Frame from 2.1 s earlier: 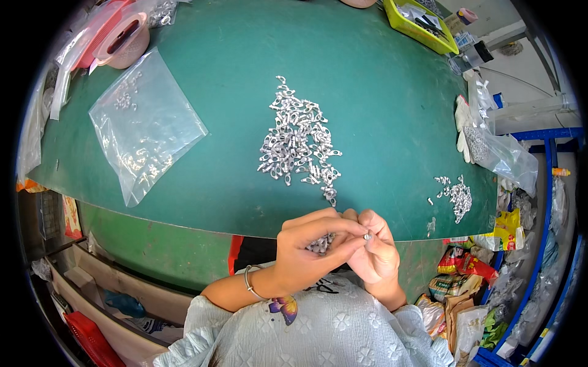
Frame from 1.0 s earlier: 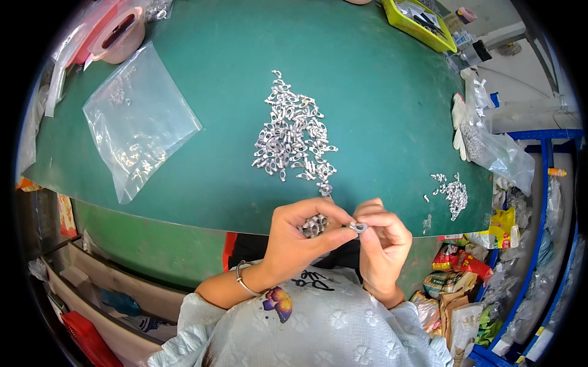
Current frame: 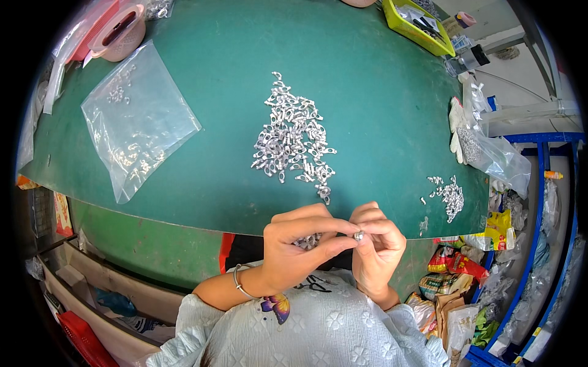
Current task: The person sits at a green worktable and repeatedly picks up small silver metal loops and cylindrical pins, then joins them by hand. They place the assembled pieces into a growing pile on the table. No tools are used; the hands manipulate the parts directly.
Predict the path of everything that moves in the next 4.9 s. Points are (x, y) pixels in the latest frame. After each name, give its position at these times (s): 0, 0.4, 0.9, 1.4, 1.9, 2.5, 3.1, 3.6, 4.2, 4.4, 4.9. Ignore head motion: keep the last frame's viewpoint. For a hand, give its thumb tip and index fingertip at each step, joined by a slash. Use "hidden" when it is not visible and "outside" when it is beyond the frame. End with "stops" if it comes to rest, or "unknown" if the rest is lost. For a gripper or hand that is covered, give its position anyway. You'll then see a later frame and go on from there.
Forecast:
handful of silver metal clasps: (307, 242) (309, 244) (319, 259) (318, 259) (317, 246) (286, 221) (307, 229) (305, 235) (279, 210) (280, 214) (303, 226)
small silver metal clasp: (358, 236) (360, 237) (376, 248) (373, 249) (363, 246) hidden hidden hidden hidden hidden hidden
small silver metal clasp: hidden hidden hidden hidden hidden (326, 199) (343, 224) (350, 230) (422, 200) stops
small silver metal clasp: hidden hidden hidden hidden hidden hidden (335, 193) (335, 193) (335, 193) (335, 193) (341, 224)
left hand: (350, 241)/(354, 226) (351, 242)/(355, 227) (363, 255)/(369, 240) (362, 256)/(368, 241) (356, 252)/(362, 235) (281, 191)/(299, 214) (340, 232)/(344, 215) (340, 236)/(348, 223) (304, 202)/(306, 195) (305, 204)/(307, 197) (334, 228)/(339, 216)
right hand: (352, 236)/(356, 228) (352, 242)/(356, 232) (372, 248)/(355, 250) (365, 248)/(353, 250) (352, 249)/(357, 238) (329, 207)/(337, 196) (342, 228)/(347, 217) (343, 234)/(347, 225) (424, 195)/(431, 191) (334, 202)/(343, 189) (344, 227)/(351, 220)

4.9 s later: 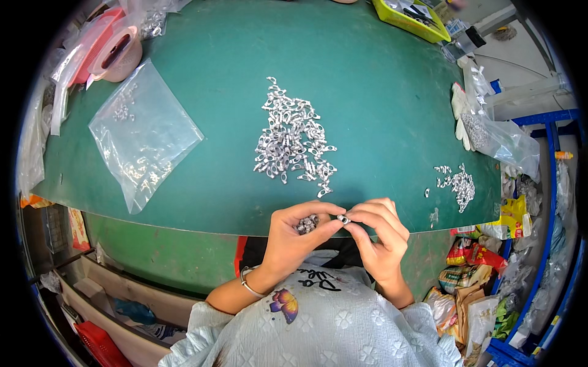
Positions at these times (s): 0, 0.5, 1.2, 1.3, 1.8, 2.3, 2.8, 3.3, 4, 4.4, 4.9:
handful of silver metal clasps: (307, 224) (318, 227) (312, 239) (311, 241) (288, 220) (309, 231) (309, 240) (314, 228) (305, 240) (290, 218) (309, 228)
small silver metal clasp: (343, 219) (350, 231) (351, 231) (334, 227) hidden hidden hidden hidden hidden hidden hidden
small silver metal clasp: hidden hidden hidden hidden (339, 194) (344, 225) (349, 233) (352, 228) (318, 228) hidden hidden
small silver metal clasp: hidden hidden hidden hidden (328, 191) (328, 191) (328, 191) (328, 191) (328, 191) (339, 193) (341, 220)
left hand: (338, 224)/(341, 212) (338, 230)/(350, 227) (337, 225)/(346, 232) (323, 220)/(331, 228) (309, 208)/(319, 205) (340, 230)/(344, 216) (342, 240)/(344, 228) (338, 222)/(348, 229) (311, 217)/(323, 227) (307, 205)/(318, 199) (338, 226)/(337, 213)
right hand: (348, 222)/(353, 215) (341, 241)/(351, 227) (340, 240)/(349, 226) (349, 222)/(356, 212) (343, 202)/(345, 196) (343, 231)/(348, 221) (347, 239)/(348, 227) (340, 237)/(347, 220) (346, 210)/(357, 199) (337, 198)/(343, 190) (344, 221)/(348, 213)

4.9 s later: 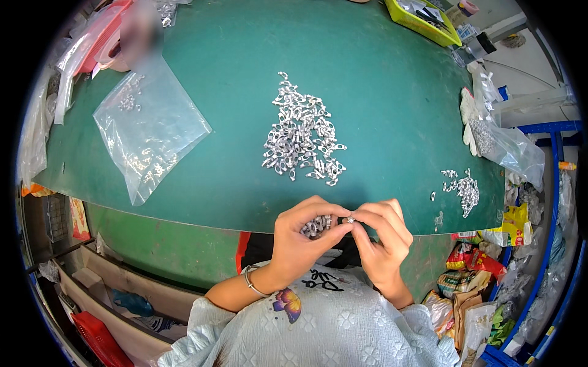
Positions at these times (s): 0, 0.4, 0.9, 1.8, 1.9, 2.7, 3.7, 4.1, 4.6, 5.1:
handful of silver metal clasps: (316, 227) (319, 220) (322, 222) (319, 246) (319, 246) (310, 227) (306, 231) (306, 229) (304, 221) (314, 224)
small silver metal clasp: (349, 220) (352, 220) (359, 225) (359, 236) (359, 236) (344, 220) (333, 219) (332, 218) hidden hidden
small silver metal clasp: hidden hidden hidden hidden hidden hidden hidden (345, 176) (358, 186) (352, 214)
left hand: (345, 226)/(344, 213) (340, 216)/(350, 213) (346, 222)/(353, 220) (353, 240)/(352, 227) (353, 241)/(351, 227) (338, 222)/(341, 214) (334, 225)/(338, 212) (334, 226)/(338, 213) (315, 199)/(323, 203) (342, 218)/(346, 209)
right hand: (351, 221)/(356, 213) (343, 226)/(357, 212) (351, 225)/(364, 216) (356, 241)/(363, 232) (356, 242)/(363, 232) (345, 229)/(350, 220) (336, 187)/(341, 170) (349, 181)/(353, 173) (363, 190)/(363, 177) (358, 222)/(361, 203)

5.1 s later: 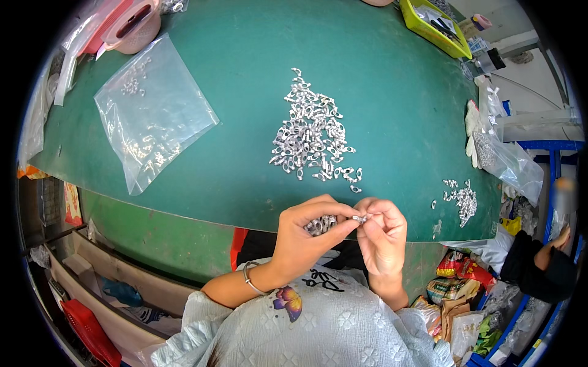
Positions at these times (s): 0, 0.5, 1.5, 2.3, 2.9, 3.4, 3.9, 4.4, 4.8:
handful of silver metal clasps: (321, 226) (328, 239) (328, 229) (326, 219) (332, 226) (332, 225) (312, 223) (318, 217) (326, 228)
small silver metal clasp: (360, 218) (360, 224) (343, 219) hidden hidden hidden hidden hidden hidden
small silver metal clasp: (359, 173) (359, 173) (359, 173) (356, 214) (362, 231) (359, 233) (436, 193) stops
small silver metal clasp: (356, 189) (356, 189) (356, 189) (356, 189) (356, 189) (356, 189) (356, 189) (359, 208) (360, 224)
left hand: (350, 222)/(354, 213) (347, 216)/(361, 224) (339, 203)/(348, 213) (350, 221)/(357, 209) (352, 229)/(362, 226) (351, 226)/(365, 225) (323, 195)/(333, 199) (339, 215)/(343, 210) (355, 227)/(357, 218)
right hand: (365, 227)/(369, 208) (349, 228)/(360, 217) (375, 196)/(379, 185) (358, 220)/(362, 211) (355, 239)/(366, 226) (353, 237)/(364, 228) (430, 195)/(435, 189) (357, 214)/(361, 203) (358, 230)/(365, 220)

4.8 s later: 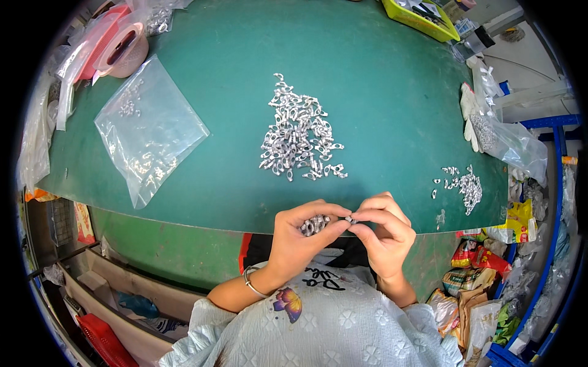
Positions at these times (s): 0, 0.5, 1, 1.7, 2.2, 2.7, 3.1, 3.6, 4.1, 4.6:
handful of silver metal clasps: (314, 226) (316, 220) (317, 215) (256, 247) (246, 219) (164, 174) (124, 98) stops
large pile of silver metal clasps: (300, 135) (300, 135) (300, 135) (300, 135) (300, 135) (300, 135) (300, 135) (301, 147) (315, 156) (325, 149)
small silver metal clasp: hidden (320, 206) (263, 206) (263, 206) (258, 207) hidden hidden hidden hidden hidden
left hand: (346, 223)/(347, 214) (339, 216)/(353, 221) (336, 212)/(349, 211) (248, 221)/(260, 236) (251, 210)/(260, 204) (147, 155)/(154, 153) (117, 124)/(109, 121) (299, 187)/(292, 145) (291, 94)/(293, 75) (320, 167)/(328, 138)
right hand: (349, 226)/(355, 216) (341, 230)/(353, 214) (338, 224)/(348, 214) (288, 221)/(286, 201) (265, 210)/(263, 201) (283, 181)/(275, 176) (334, 136)/(334, 115) (308, 152)/(297, 125) (348, 130)/(338, 115) (369, 149)/(369, 141)

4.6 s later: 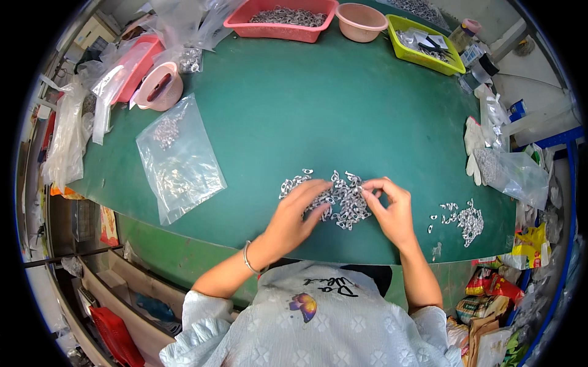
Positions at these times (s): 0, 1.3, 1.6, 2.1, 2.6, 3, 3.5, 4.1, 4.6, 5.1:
small silver metal clasp: (362, 187) (372, 246) (375, 251) (375, 256) (378, 255) (380, 246) hidden hidden hidden hidden
small silver metal clasp: hidden hidden hidden hidden hidden hidden (369, 214) (371, 241) (369, 245) (346, 224)
left hand: (325, 208)/(331, 186) (363, 248)/(372, 238) (371, 260)/(376, 245) (374, 261)/(379, 248) (375, 260)/(381, 247) (371, 249)/(380, 238) (325, 213)/(332, 204) (364, 248)/(369, 234) (357, 242)/(368, 242) (338, 224)/(348, 221)
right hand: (366, 193)/(366, 187) (367, 251)/(378, 241) (371, 251)/(379, 242) (369, 253)/(377, 245) (372, 250)/(380, 244) (374, 247)/(381, 240) (372, 218)/(375, 213) (367, 248)/(374, 235) (362, 250)/(371, 239) (378, 197)/(377, 182)

